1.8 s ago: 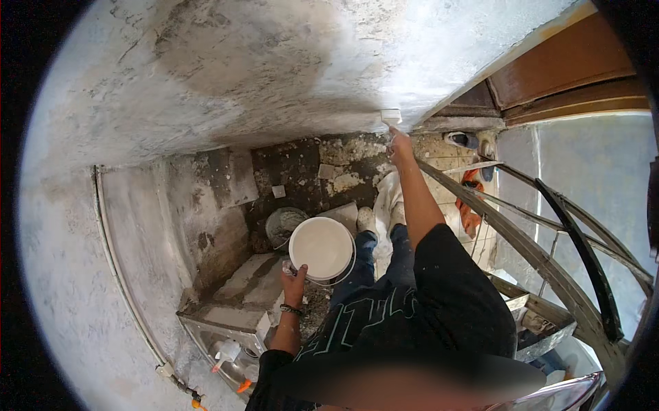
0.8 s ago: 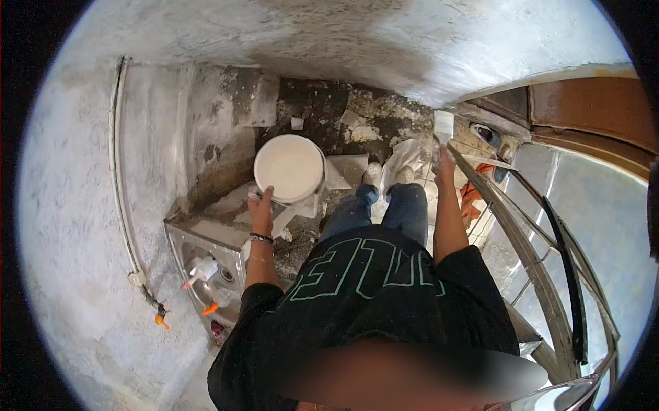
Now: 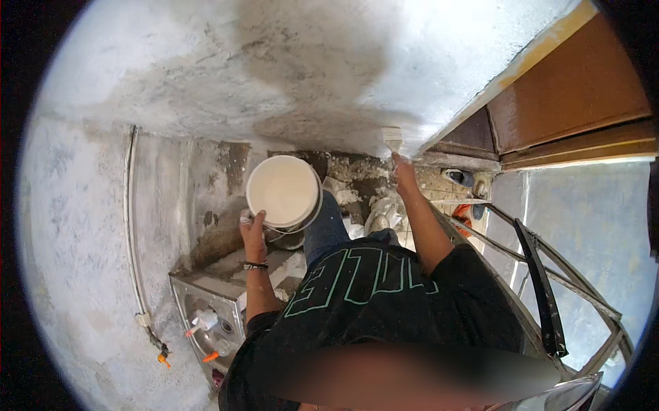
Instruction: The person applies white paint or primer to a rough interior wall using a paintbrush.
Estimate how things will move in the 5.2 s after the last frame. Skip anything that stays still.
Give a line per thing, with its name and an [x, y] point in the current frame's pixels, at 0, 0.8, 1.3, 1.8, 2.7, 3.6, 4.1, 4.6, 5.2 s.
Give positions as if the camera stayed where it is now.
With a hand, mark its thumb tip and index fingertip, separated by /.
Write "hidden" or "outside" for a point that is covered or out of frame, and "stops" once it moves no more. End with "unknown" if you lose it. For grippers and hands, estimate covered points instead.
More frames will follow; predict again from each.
white and orange paint bucket: [283, 192] [329, 173] [326, 171] [329, 174] [336, 176] [351, 190] [321, 182] [314, 174] [320, 180]
wide paintbrush: [393, 143] [383, 138] [378, 115] [357, 108] [355, 161] [362, 178] [368, 148] [381, 107] outside
left hand: [263, 212]/[261, 207] [312, 160]/[318, 155] [310, 156]/[314, 150] [312, 155]/[320, 151] [324, 155]/[332, 150] [343, 167]/[348, 166] [308, 162]/[318, 157] [299, 155]/[306, 147] [302, 162]/[307, 157]
right hand: [395, 152]/[392, 157] [381, 155]/[378, 164] [376, 134]/[371, 145] [339, 136]/[336, 132] [330, 172]/[339, 171] [333, 187]/[346, 185] [360, 170]/[354, 174] [373, 128]/[376, 131] [423, 42]/[429, 55]

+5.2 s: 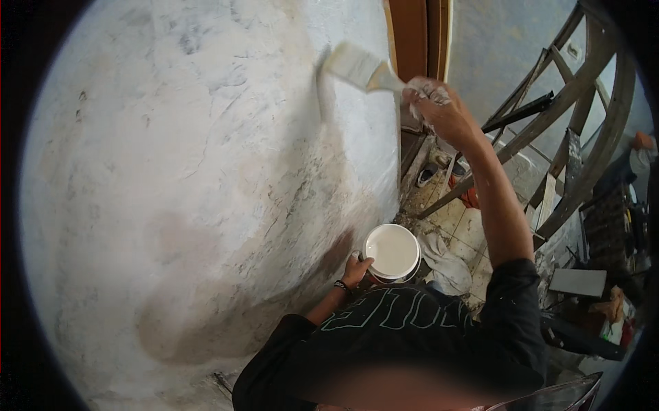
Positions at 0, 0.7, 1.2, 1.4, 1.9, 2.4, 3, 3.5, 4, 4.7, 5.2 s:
white and orange paint bucket: [391, 252] [384, 259] [383, 250] [382, 249] [394, 244] [411, 218] [414, 182] [397, 155] [382, 185] [358, 251] [363, 248]
wide paintbrush: [376, 74] [368, 160] outside [349, 85] hidden [438, 185] [425, 175] [420, 114] outside hidden hidden
left hand: [371, 257]/[368, 254] [364, 263]/[362, 260] [364, 259]/[362, 253] [364, 260]/[361, 255] [375, 259]/[373, 259] [389, 232]/[382, 221] [399, 205]/[388, 203] [361, 177]/[354, 180] [350, 212]/[340, 202] [342, 276]/[334, 270] [344, 271]/[342, 269]
right hand: [406, 92]/[403, 97] [393, 166]/[386, 159] outside [388, 90]/[371, 78] unknown

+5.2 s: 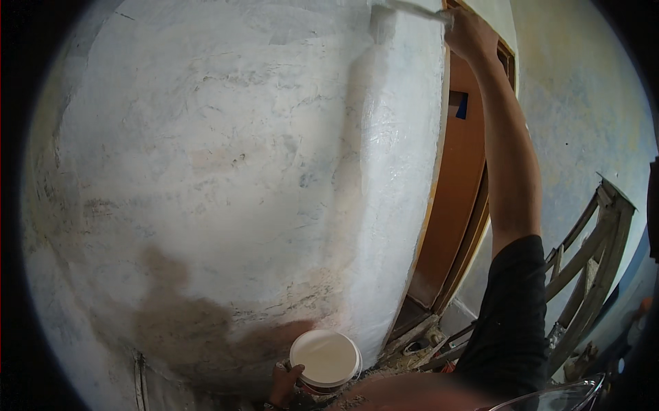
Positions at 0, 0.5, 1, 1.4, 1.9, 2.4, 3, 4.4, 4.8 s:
white and orange paint bucket: [325, 360] [334, 359] [338, 364] [339, 366] [338, 370] [331, 366] [333, 360] [340, 367] [338, 377]
wide paintbrush: [420, 10] [393, 99] [413, 120] [391, 204] [396, 144] [402, 26] outside [374, 205] [368, 297]
left hand: [301, 365]/[302, 364] [309, 363]/[307, 358] [314, 368]/[313, 365] [316, 370]/[313, 365] [315, 374]/[313, 370] [310, 372]/[307, 371] [314, 371]/[311, 370] [318, 371]/[318, 366] [318, 378]/[317, 374]
right hand: [449, 26]/[439, 12] [424, 127]/[415, 117] [448, 131]/[439, 121] [422, 228]/[413, 216] [430, 153]/[417, 143] [438, 45]/[426, 32] outside [390, 240]/[387, 216] [386, 308]/[385, 304]

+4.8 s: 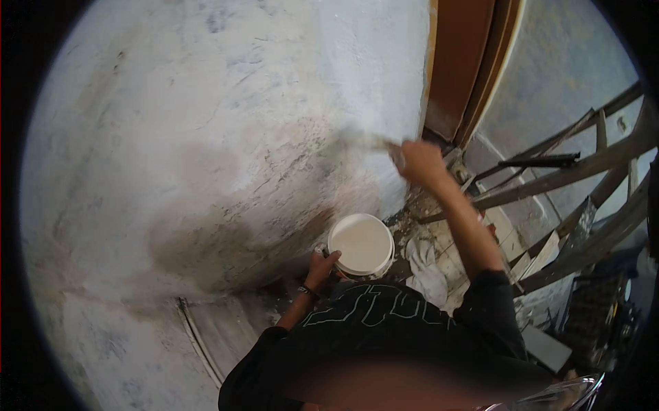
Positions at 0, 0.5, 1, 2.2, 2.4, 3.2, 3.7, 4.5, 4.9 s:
white and orange paint bucket: [360, 245] [350, 241] [359, 239] [365, 226] [362, 232] [337, 249] [331, 254] stops
wide paintbrush: [373, 143] [365, 164] [375, 246] [376, 236] [378, 213] [374, 158] [371, 203] [357, 111] [364, 198]
left hand: [339, 252]/[338, 245] [329, 246]/[329, 240] [344, 240]/[342, 233] [349, 228]/[345, 225] [347, 231]/[343, 228] [320, 248]/[317, 245] [314, 254]/[311, 252] [317, 252]/[318, 246] [316, 255]/[316, 248]
right hand: [398, 155]/[397, 149] [377, 189]/[374, 169] [387, 255]/[389, 254] [380, 254]/[390, 245] [382, 229]/[392, 222] [385, 181]/[392, 174] [372, 216]/[379, 212] [370, 148]/[379, 153] [372, 203]/[387, 203]

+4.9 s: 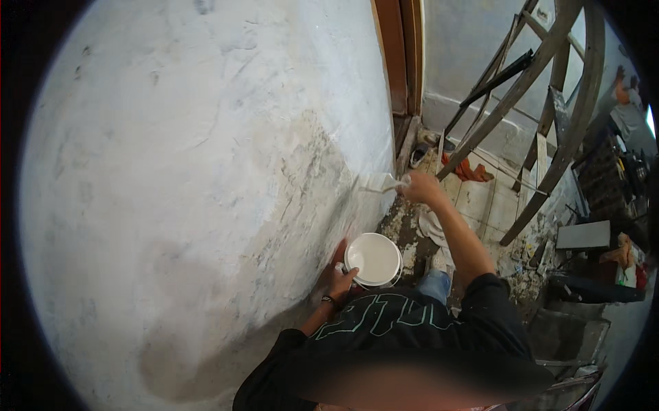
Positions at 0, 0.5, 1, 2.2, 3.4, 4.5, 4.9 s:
white and orange paint bucket: [373, 260] [375, 257] [373, 262] [382, 263] [378, 260] [401, 266] [413, 266]
wide paintbrush: [381, 184] [375, 170] [370, 157] [371, 193] [428, 218] [427, 247] [433, 256]
left hand: [359, 269]/[355, 262] [358, 265]/[354, 261] [355, 270]/[353, 266] [368, 268]/[365, 267] [361, 261]/[358, 258] [381, 265]/[378, 263] [371, 244]/[371, 228]
right hand: [392, 183]/[403, 178] outside [381, 170]/[383, 167] [380, 204]/[381, 199] [433, 226]/[435, 230] [420, 262]/[426, 264] [427, 272]/[432, 269]

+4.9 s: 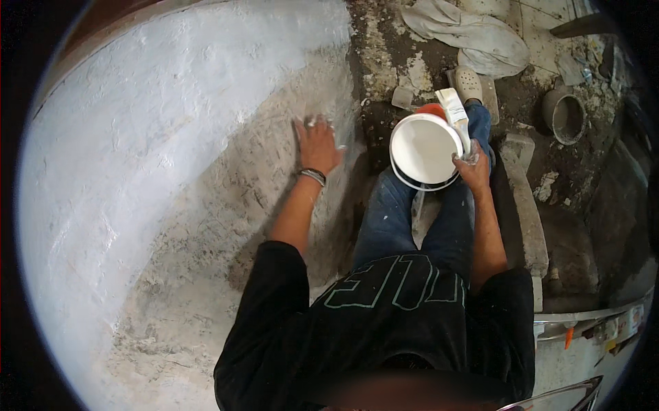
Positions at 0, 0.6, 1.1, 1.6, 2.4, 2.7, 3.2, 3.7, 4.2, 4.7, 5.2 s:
white and orange paint bucket: [426, 148] [435, 137] [430, 136] [423, 133] [388, 120] [384, 117] [369, 109] [363, 102] [360, 100] [386, 143] [406, 152]
wide paintbrush: [457, 117] [475, 111] [471, 111] [464, 105] [400, 119] [382, 122] [378, 104] [374, 99] [368, 102] [327, 84] [344, 63]
left hand: [344, 147]/[330, 121] [315, 142]/[312, 117] [319, 148]/[319, 124] [359, 164]/[353, 161] [374, 139]/[365, 136] [371, 142]/[364, 137] [356, 133]/[352, 128] [353, 127]/[348, 121] [351, 126]/[346, 121] [373, 162]/[371, 159] [391, 169]/[386, 164]
right hand: [454, 156]/[463, 141] [465, 149]/[473, 141] [461, 147]/[467, 138] [453, 145]/[459, 134] [423, 132]/[425, 127] [396, 127]/[399, 122] [398, 112]/[401, 105] [396, 106]/[399, 94] [389, 110]/[391, 107] [342, 96]/[342, 88] [354, 73]/[356, 68]

